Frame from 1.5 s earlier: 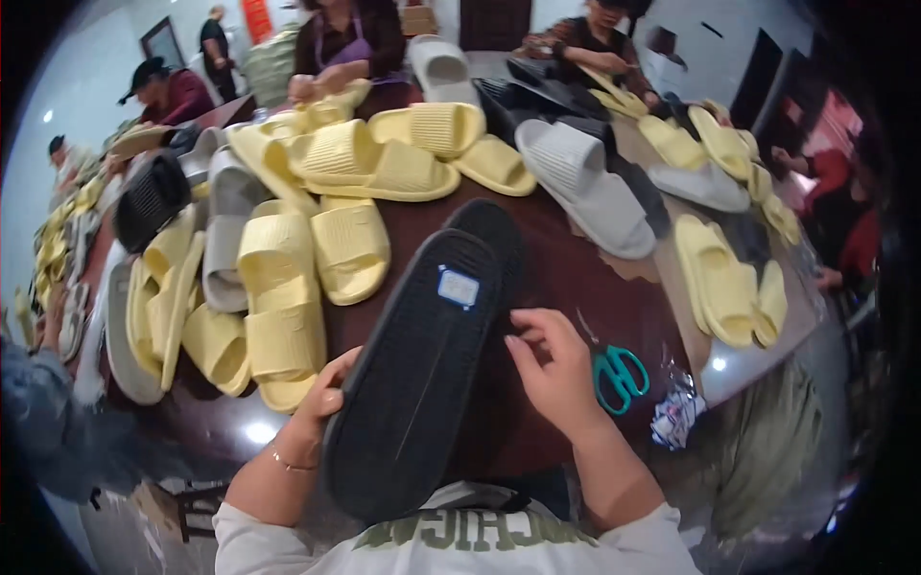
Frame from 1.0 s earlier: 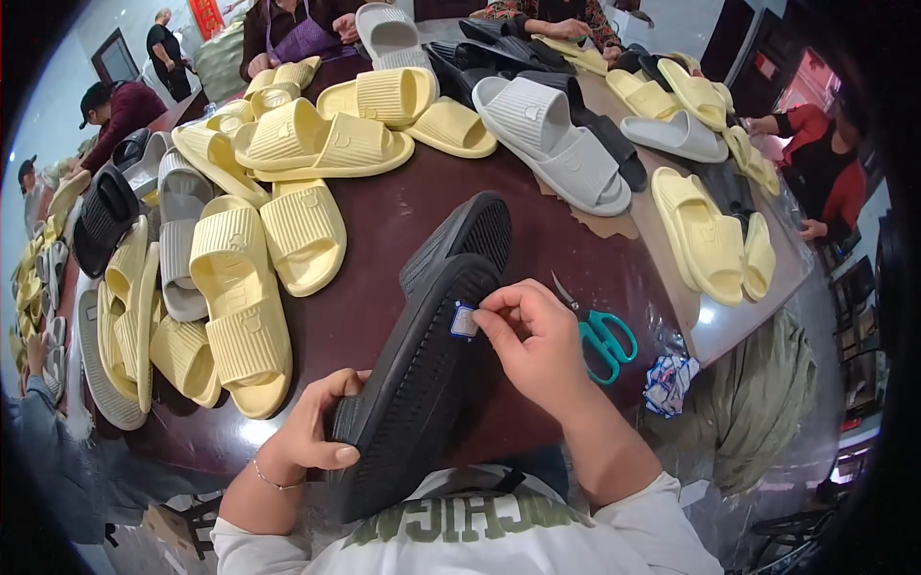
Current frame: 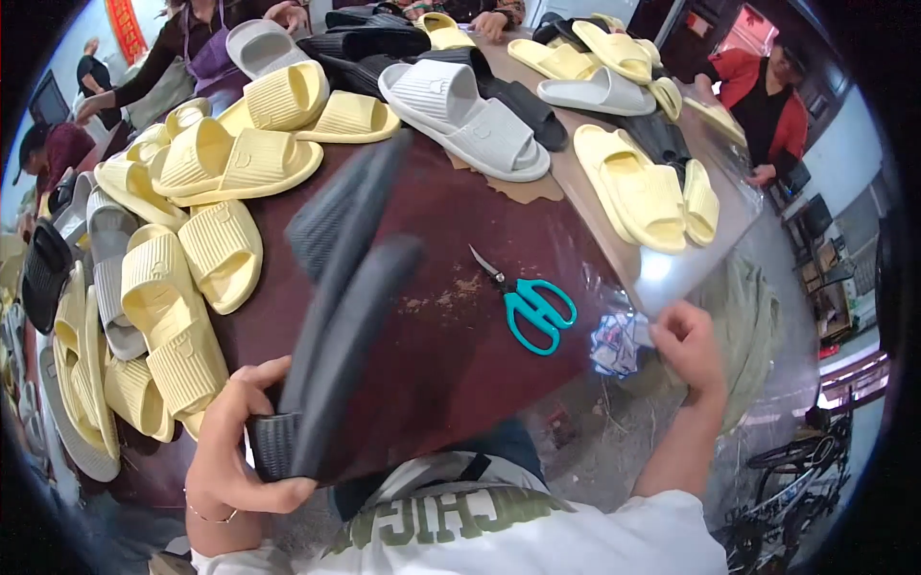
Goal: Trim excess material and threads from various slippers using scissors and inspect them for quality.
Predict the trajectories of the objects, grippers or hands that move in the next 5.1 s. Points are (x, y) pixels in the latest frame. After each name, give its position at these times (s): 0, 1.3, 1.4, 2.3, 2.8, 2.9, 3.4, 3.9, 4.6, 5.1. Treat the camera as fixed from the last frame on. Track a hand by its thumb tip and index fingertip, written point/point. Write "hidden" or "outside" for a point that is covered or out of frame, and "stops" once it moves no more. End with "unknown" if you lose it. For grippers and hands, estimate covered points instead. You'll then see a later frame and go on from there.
black slipper: (343, 367) (333, 352) (333, 352) (333, 352) (333, 352) (333, 352) (333, 352) (344, 349) (345, 352) (284, 302)
black slipper: (338, 252) (395, 175) (259, 174) (272, 208) (360, 213) (375, 205) (496, 346) (481, 315) (423, 333) (383, 315)
blue-bordered size sticker: hidden hidden (339, 300) (563, 357) hidden hidden hidden hidden hidden hidden
left hand: (314, 484)/(266, 418) (365, 354)/(328, 278) (316, 320)/(312, 267) (313, 350)/(320, 307) (385, 354)/(386, 299) (399, 368)/(397, 307) (404, 377)/(413, 342) (341, 410)/(299, 307) (327, 398)/(278, 300) (109, 179)/(115, 184)
right hand: (647, 336)/(658, 337) (610, 273)/(648, 247) (510, 300)/(535, 271) (579, 366)/(591, 362) (648, 331)/(650, 320) (650, 325)/(651, 313) (640, 326)/(632, 273) (597, 274)/(583, 242) (525, 278)/(509, 243) (482, 292)/(473, 263)

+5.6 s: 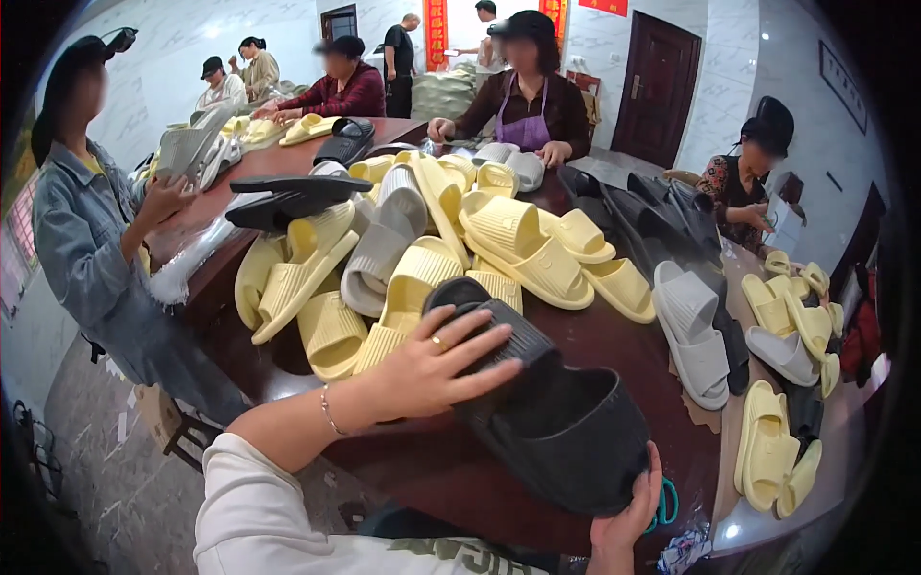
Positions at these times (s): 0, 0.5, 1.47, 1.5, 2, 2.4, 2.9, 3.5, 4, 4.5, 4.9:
black slipper: (501, 352) (376, 193) (377, 224) stops
black slipper: (568, 431) (415, 162) stops
light gray slipper: (699, 362) (699, 362) (699, 362) (699, 362) (687, 358) (585, 425) (531, 395) (506, 451) (507, 457) (500, 445) (496, 444)
light gray slipper: (684, 305) (684, 305) (684, 305) (684, 305) (676, 304) (580, 361) (601, 343) (572, 402) (578, 412) (565, 396) (557, 399)
blue-bordered size sticker: hidden hidden hidden hidden hidden hidden (626, 400) (591, 453) (589, 462) (655, 519) (695, 551)
left hand: (469, 384)/(514, 358) (376, 233)/(390, 200) (613, 546)/(629, 532) (622, 568)/(643, 553) outside (560, 483)/(600, 440) (429, 405)/(432, 369) (428, 449)/(410, 418) (433, 469)/(424, 428) (425, 443)/(400, 404) (421, 437)/(396, 396)
right hand: (651, 471)/(653, 440) (607, 501)/(601, 488) (719, 384)/(730, 370) (720, 378)/(731, 365) (711, 375)/(705, 376) (623, 456)/(651, 417) (621, 470)/(657, 431) (601, 454)/(615, 445) (598, 463)/(608, 462) (618, 551)/(631, 550) (690, 559)/(698, 560)

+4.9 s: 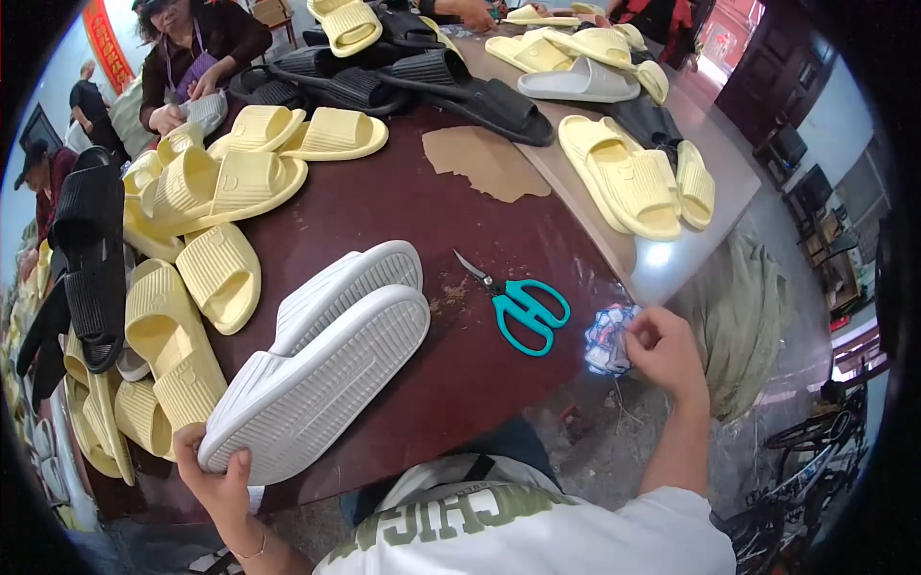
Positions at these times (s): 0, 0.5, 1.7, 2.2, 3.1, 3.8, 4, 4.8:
light gray slipper: (317, 388) (323, 401) (304, 421) (237, 363) (294, 302) stops
light gray slipper: (343, 292) (357, 311) (346, 363) (351, 241) (295, 406) (341, 374) (358, 333) (398, 275)
teal-handled scissors: (521, 306) (505, 301) (473, 333) (594, 284) (513, 365) (517, 358) (479, 343) (520, 349)
blue-bordered size sticker: hidden hidden hidden (351, 158) (264, 369) (487, 432) (569, 441) hidden
left hand: (245, 450)/(205, 431) (254, 461)/(211, 438) (241, 464)/(205, 446) (223, 452)/(197, 456) (269, 413)/(265, 392) (237, 405)/(234, 396) (520, 488)/(523, 478) (593, 455)/(624, 420)
right hand: (631, 338)/(641, 333) (524, 319)/(520, 296) (447, 354)/(457, 293) (570, 267)/(588, 247) (489, 366)/(496, 339) (484, 362)/(490, 334) (452, 336)/(452, 325) (488, 338)/(498, 322)

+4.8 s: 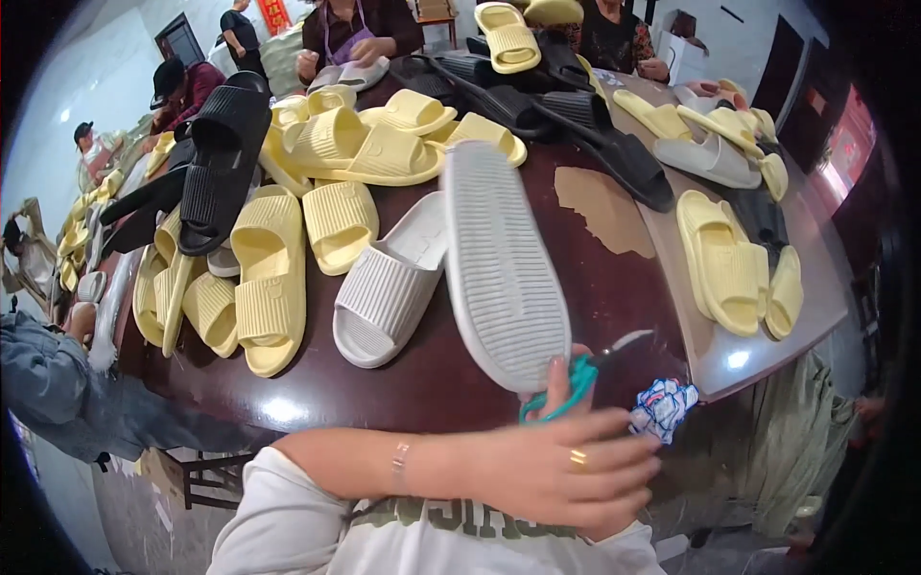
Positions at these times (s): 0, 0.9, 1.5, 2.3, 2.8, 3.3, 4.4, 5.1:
light gray slipper: (393, 280) (392, 323) (400, 320) (397, 370) (379, 356) (154, 167) (173, 190) (173, 190)
light gray slipper: (504, 266) (535, 276) (556, 356) (476, 365) (456, 342) (156, 103) (190, 145) (190, 145)
teal-handled scissors: (576, 381) (591, 398) (718, 380) (597, 390) (622, 369) (602, 373) (559, 368) (603, 359)
black slipper: (629, 165) (629, 165) (629, 165) (629, 165) (629, 165) (629, 165) (612, 206) (448, 329)
black slipper: (576, 118) (576, 118) (576, 118) (576, 118) (576, 118) (576, 118) (541, 193) (352, 274)
left hand: (595, 496)/(635, 472) (429, 317)/(419, 287) (362, 388)/(352, 301) (372, 414)/(382, 321) (356, 402)/(361, 328) (172, 189)/(128, 175) (482, 238)/(490, 204) (297, 303)/(283, 275)
right hand: (553, 362)/(567, 354) (571, 376)/(599, 363) (727, 366)/(718, 350) (548, 401)/(588, 369) (587, 357)/(619, 331) (572, 364)/(602, 326) (537, 378)/(565, 339) (570, 354)/(602, 317)

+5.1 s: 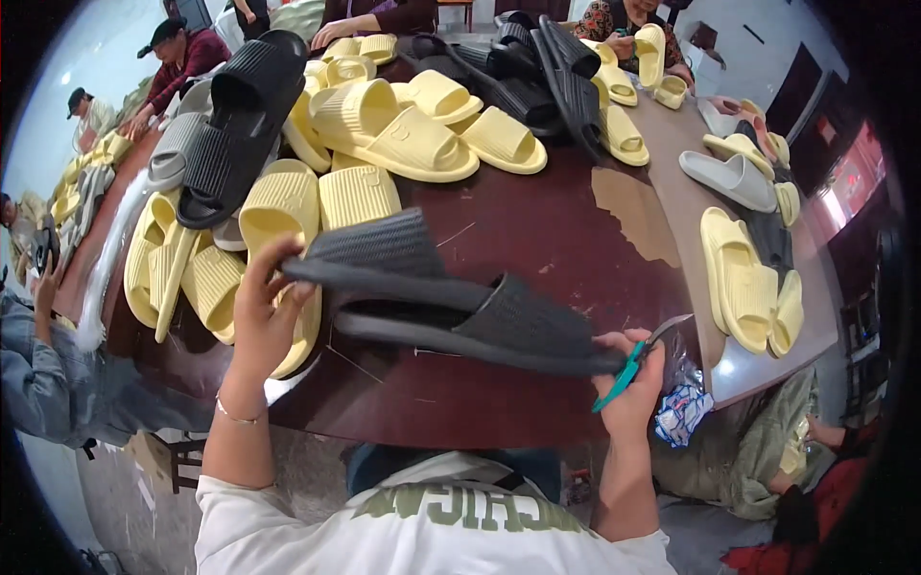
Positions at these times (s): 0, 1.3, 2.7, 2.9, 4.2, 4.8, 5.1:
teal-handled scissors: (630, 368) (670, 379) (661, 388) (659, 388) (635, 371) (628, 363) (633, 373)
black slipper: (489, 331) (547, 300) (536, 318) (536, 318) (515, 305) (524, 303) (515, 302)
black slipper: (381, 262) (481, 202) (474, 212) (472, 210) (520, 227) (546, 229) (510, 213)
red-bordered size sticker: hidden (467, 272) (453, 287) (448, 280) (547, 446) (690, 389) hidden
left hand: (317, 291)/(303, 258) (347, 457)/(355, 429) (449, 277)/(458, 266) (444, 270)/(445, 261) (531, 439)/(546, 408) (694, 437)/(710, 419) (693, 455)/(721, 432)
right hand: (597, 360)/(633, 327) (652, 354)/(671, 345) (642, 371)/(655, 349) (641, 375)/(655, 351) (608, 356)/(633, 341) (596, 351)/(622, 339) (596, 366)/(626, 347)

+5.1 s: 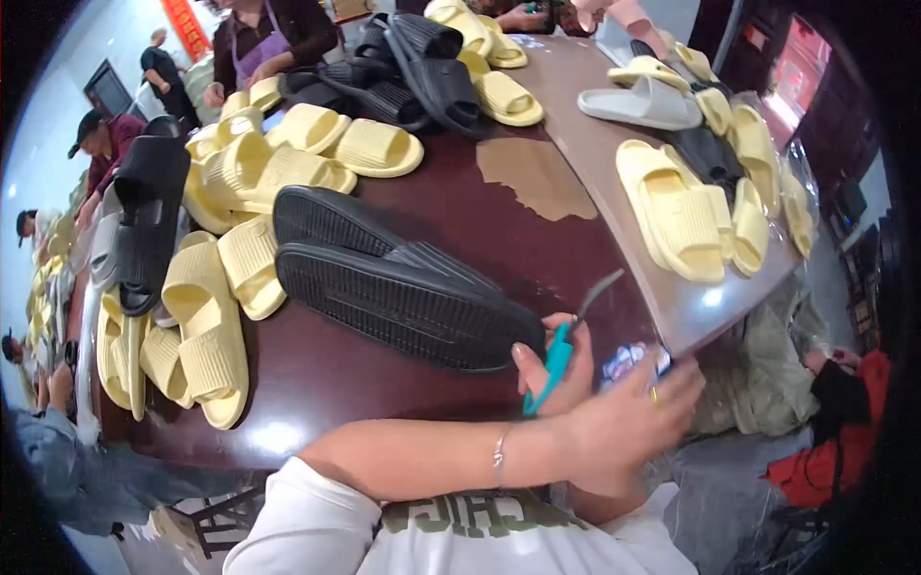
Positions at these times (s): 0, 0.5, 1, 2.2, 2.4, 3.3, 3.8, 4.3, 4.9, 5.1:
teal-handled scissors: (561, 349) (586, 363) (581, 350) (577, 339) (573, 342) (567, 339) (538, 325) (511, 339) (566, 345) (543, 346)
black slipper: (410, 308) (411, 342) (364, 312) (429, 359) (428, 360) (426, 372) (449, 331) (415, 363) (449, 347) (401, 368)
black slipper: (353, 227) (296, 309) (240, 328) (284, 333) (287, 330) (302, 329) (302, 329) (302, 329) (302, 329) (292, 324)
red-bordered size sticker: hidden hidden hidden (363, 276) (363, 276) (340, 257) (524, 399) (642, 366) (642, 385) (642, 385)
left hand: (658, 425)/(687, 392) (323, 307)/(307, 271) (272, 357)/(253, 308) (342, 303)/(351, 289) (347, 306)/(353, 296) (329, 251)/(331, 250) (457, 424)/(464, 416) (612, 427)/(638, 402) (378, 399)/(379, 328) (227, 385)/(181, 334)
right hand: (513, 352)/(546, 322) (548, 355)/(570, 323) (550, 334)/(568, 311) (544, 331)/(569, 303) (544, 334)/(568, 305) (539, 334)/(560, 304) (515, 336)/(540, 303) (502, 343)/(524, 311) (528, 351)/(548, 312) (521, 365)/(533, 315)

